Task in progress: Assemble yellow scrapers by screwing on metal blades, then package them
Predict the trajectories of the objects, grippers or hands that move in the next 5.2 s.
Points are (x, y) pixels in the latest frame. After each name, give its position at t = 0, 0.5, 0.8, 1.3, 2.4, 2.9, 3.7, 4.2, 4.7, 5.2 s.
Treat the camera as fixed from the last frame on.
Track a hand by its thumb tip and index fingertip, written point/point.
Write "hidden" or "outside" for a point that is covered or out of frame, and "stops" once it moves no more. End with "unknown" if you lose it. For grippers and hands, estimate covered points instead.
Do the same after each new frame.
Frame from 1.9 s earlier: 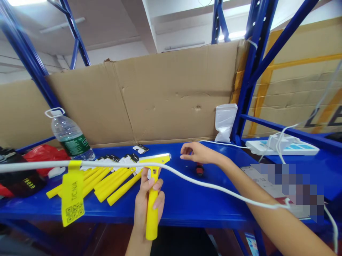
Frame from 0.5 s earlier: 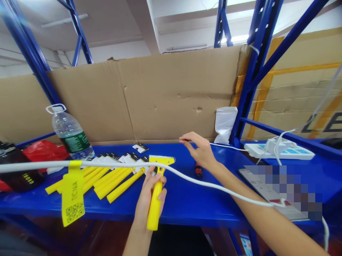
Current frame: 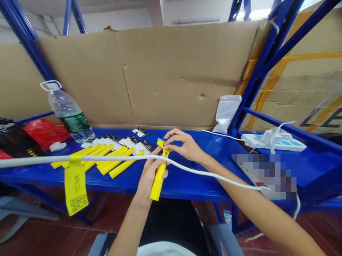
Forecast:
yellow scraper with metal blade: (162, 166) (164, 166) (163, 166) (164, 167) (163, 164) (155, 165) (156, 165) (160, 166) stops
red and black screwdriver: (195, 155) (195, 155) (195, 155) (195, 155) (195, 155) (195, 155) (204, 121) (237, 142) (216, 144) (213, 145)
left hand: (166, 156)/(160, 147) (170, 158)/(164, 146) (169, 159)/(161, 146) (170, 158)/(165, 147) (166, 157)/(160, 143) (156, 159)/(149, 142) (158, 157)/(152, 146) (165, 157)/(157, 146) stops
right hand: (164, 147)/(165, 147) (165, 151)/(168, 145) (165, 151)/(169, 146) (166, 150)/(169, 146) (170, 137)/(170, 140) (188, 153)/(200, 156) (201, 123)/(211, 116) (230, 143)/(256, 129) (212, 146)/(224, 128) (210, 147)/(222, 129)

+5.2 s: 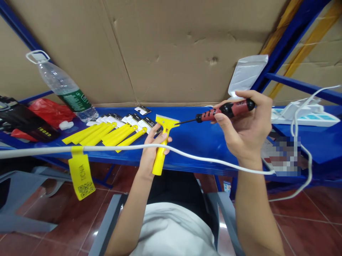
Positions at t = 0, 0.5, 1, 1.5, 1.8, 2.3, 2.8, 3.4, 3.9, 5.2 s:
red and black screwdriver: (220, 112) (217, 116) (214, 117) (215, 114) (211, 113) (210, 112) (208, 110) (210, 113) (207, 112) (204, 116)
right hand: (217, 118)/(234, 95) (208, 126)/(229, 98) (201, 131)/(228, 100) (206, 122)/(231, 98) (206, 122)/(230, 92) (200, 120)/(221, 97) (195, 122)/(225, 92) (192, 125)/(228, 95) (193, 126)/(225, 98) (195, 124)/(220, 103)

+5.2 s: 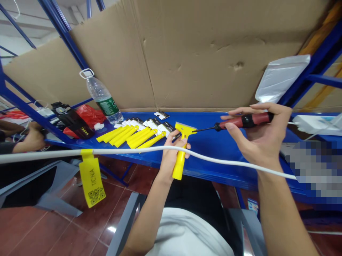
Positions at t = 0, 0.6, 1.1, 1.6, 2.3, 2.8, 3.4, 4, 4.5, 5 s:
red and black screwdriver: (238, 123) (235, 122) (235, 122) (236, 123) (236, 122) (236, 121) (237, 121) (238, 120) (239, 120) (259, 115)
right hand: (220, 131)/(251, 109) (221, 130)/(248, 108) (221, 128)/(246, 110) (223, 126)/(250, 111) (226, 128)/(251, 105) (227, 127)/(249, 104) (225, 127)/(250, 104) (227, 127)/(251, 105) (223, 126)/(251, 104) (248, 114)/(286, 102)

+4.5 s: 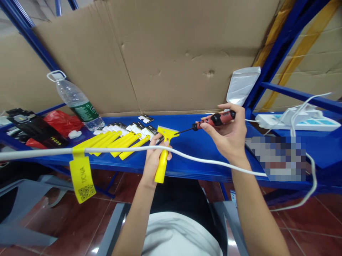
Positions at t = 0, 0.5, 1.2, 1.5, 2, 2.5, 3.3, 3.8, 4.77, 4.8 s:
yellow scraper with metal blade: (164, 151) (164, 151) (165, 150) (167, 150) (168, 151) (170, 152) (171, 145) (172, 151) stops
red and black screwdriver: (210, 122) (225, 117) (241, 112) (222, 119) (211, 123) (213, 124) (214, 120) (208, 122) stops
left hand: (170, 141)/(161, 134) (168, 140)/(161, 134) (170, 139)/(163, 133) (173, 140)/(163, 133) (176, 141)/(165, 135) (178, 142)/(169, 136) (179, 136)/(171, 130) (179, 141)/(171, 136) stops
right hand: (198, 128)/(218, 107) (216, 116)/(242, 106) (251, 107)/(265, 107) (219, 116)/(244, 108) (202, 127)/(227, 111) (201, 128)/(228, 115) (202, 128)/(230, 111) (200, 129)/(218, 110) stops

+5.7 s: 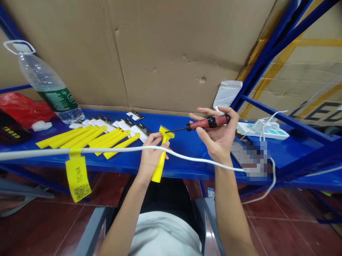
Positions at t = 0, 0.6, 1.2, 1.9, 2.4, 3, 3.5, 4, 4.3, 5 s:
left hand: (174, 141)/(164, 136) (172, 140)/(161, 136) (171, 139)/(159, 136) (170, 139)/(159, 136) (175, 146)/(160, 139) stops
right hand: (194, 131)/(217, 112) (192, 128)/(215, 114) (191, 131)/(212, 109) (190, 128)/(208, 113) (190, 129)/(208, 113) (192, 133)/(210, 109) (190, 133)/(208, 113) (188, 136)/(208, 114) (189, 135)/(208, 117) (186, 135)/(207, 117)

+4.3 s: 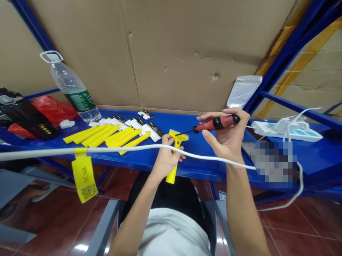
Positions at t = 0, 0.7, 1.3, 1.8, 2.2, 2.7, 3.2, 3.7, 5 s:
yellow scraper with metal blade: (175, 154) (174, 153) (171, 149) (169, 148) (173, 152) (181, 140) (206, 115) (211, 110) (197, 124)
red and black screwdriver: (212, 124) (211, 124) (234, 121) (220, 130) (211, 137) (222, 133) (254, 125) (261, 126) (241, 127)
black and white card sleeve: (146, 114) (146, 114) (146, 114) (146, 114) (146, 114) (146, 114) (147, 113) (157, 109) hidden
left hand: (187, 147)/(175, 138) (187, 147)/(175, 139) (180, 140)/(167, 135) (177, 141)/(164, 136) (179, 143)/(168, 135) (178, 135)/(174, 131) (156, 117)/(148, 113) (163, 118)/(157, 99) unknown
right hand: (200, 134)/(222, 115) (197, 133)/(221, 114) (221, 118)/(252, 107) unknown

